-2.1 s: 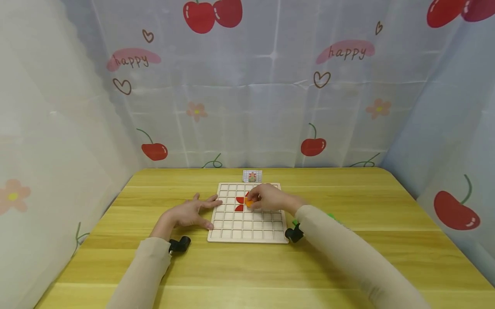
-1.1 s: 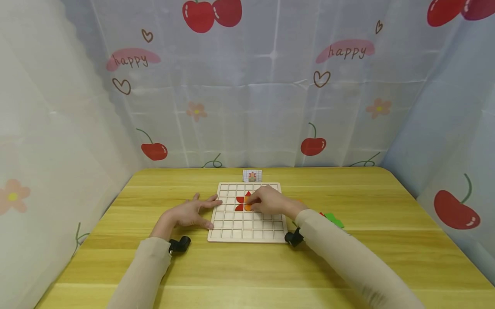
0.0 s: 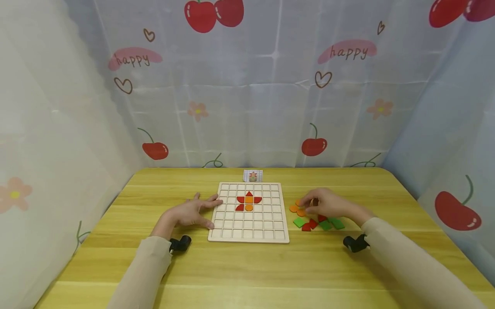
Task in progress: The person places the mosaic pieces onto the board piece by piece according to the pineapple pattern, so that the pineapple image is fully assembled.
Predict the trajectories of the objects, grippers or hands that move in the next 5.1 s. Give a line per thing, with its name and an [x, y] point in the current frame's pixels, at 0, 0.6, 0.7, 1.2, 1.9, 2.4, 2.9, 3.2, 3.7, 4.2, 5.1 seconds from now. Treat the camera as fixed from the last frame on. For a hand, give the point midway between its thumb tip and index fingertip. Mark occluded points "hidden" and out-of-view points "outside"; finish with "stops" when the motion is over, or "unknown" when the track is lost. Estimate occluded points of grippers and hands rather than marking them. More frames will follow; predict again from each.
red quarter-circle mosaic piece: [322, 218] [324, 213] [325, 211] [334, 205] [334, 204] [335, 204] [336, 203] [337, 203] [337, 202] [339, 201] [307, 194]
right hand: [304, 210] [322, 207] [323, 205] [333, 201] [335, 203] [337, 201] [337, 204] [337, 201] [336, 204] [338, 203] [305, 195]

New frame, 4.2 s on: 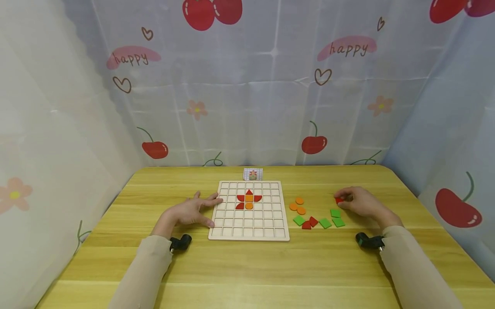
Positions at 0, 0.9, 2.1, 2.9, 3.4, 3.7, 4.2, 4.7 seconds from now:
red quarter-circle mosaic piece: [339, 199] [307, 192] [259, 202] [258, 206] stops
orange round mosaic piece: [299, 201] [299, 201] [299, 201] [299, 201] [300, 201] [300, 202] [300, 202] [289, 197]
right hand: [338, 201] [305, 193] [259, 205] [259, 205] [286, 200] [298, 200] [300, 202] [289, 197]

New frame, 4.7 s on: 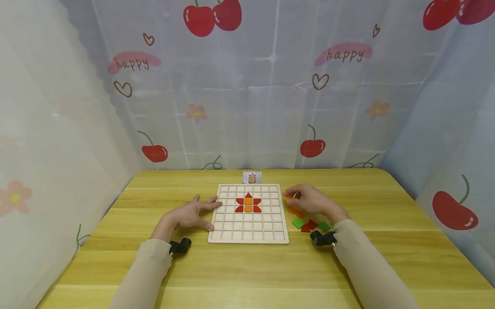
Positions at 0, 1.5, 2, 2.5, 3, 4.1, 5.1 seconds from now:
orange round mosaic piece: [288, 199] [240, 214] stops
green square mosaic piece: [334, 215] [334, 215] [334, 215] [334, 215] hidden [336, 215] [325, 203]
right hand: [287, 200] [239, 216] [240, 218] [256, 216] [289, 216] [337, 215] [326, 203]

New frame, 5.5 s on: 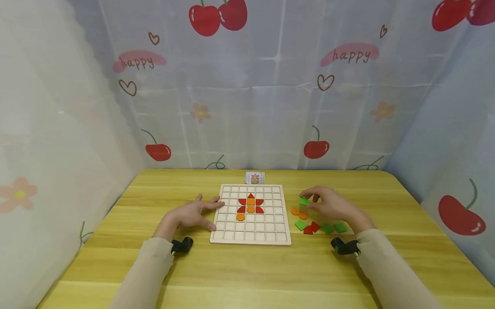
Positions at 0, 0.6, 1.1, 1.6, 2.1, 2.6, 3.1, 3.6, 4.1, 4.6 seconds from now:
green square mosaic piece: [304, 202] [268, 205] [254, 214] [251, 218] stops
orange round mosaic piece: [303, 215] [303, 215] [303, 215] [303, 215] [303, 215] [308, 214] [312, 212] [316, 210] [333, 211] [336, 211]
right hand: [306, 202] [271, 206] [256, 215] [254, 219] [255, 217] [277, 215] [299, 215] [318, 213] [333, 211] [338, 212]

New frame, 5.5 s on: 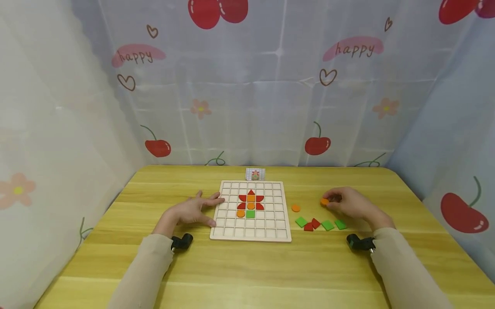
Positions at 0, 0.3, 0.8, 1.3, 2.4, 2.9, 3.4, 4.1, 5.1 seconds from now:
orange round mosaic piece: [325, 202] [313, 199] [286, 201] [264, 210] [260, 214] stops
green square mosaic piece: [340, 225] [340, 225] [340, 225] [340, 225] [340, 225] hidden hidden [341, 224] [301, 212]
right hand: [326, 203] [315, 200] [289, 203] [267, 212] [269, 213] [289, 212] [309, 216] [340, 225] [303, 213]

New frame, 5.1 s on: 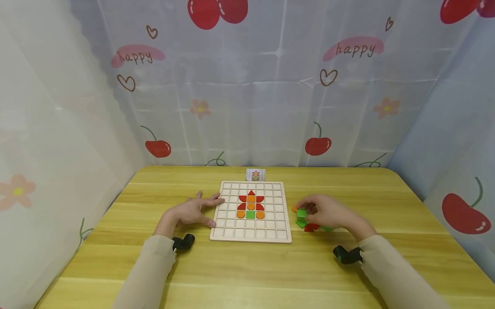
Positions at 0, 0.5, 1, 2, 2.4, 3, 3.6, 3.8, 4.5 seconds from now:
green square mosaic piece: [301, 213] [265, 211] [244, 217] [241, 224] stops
orange round mosaic piece: [295, 209] [295, 209] [295, 209] [295, 209] [295, 209] [295, 209] [297, 209] [303, 208] [316, 207]
right hand: [303, 214] [268, 212] [247, 219] [244, 225] [253, 221] [281, 212] [299, 211] [303, 210] [316, 207]

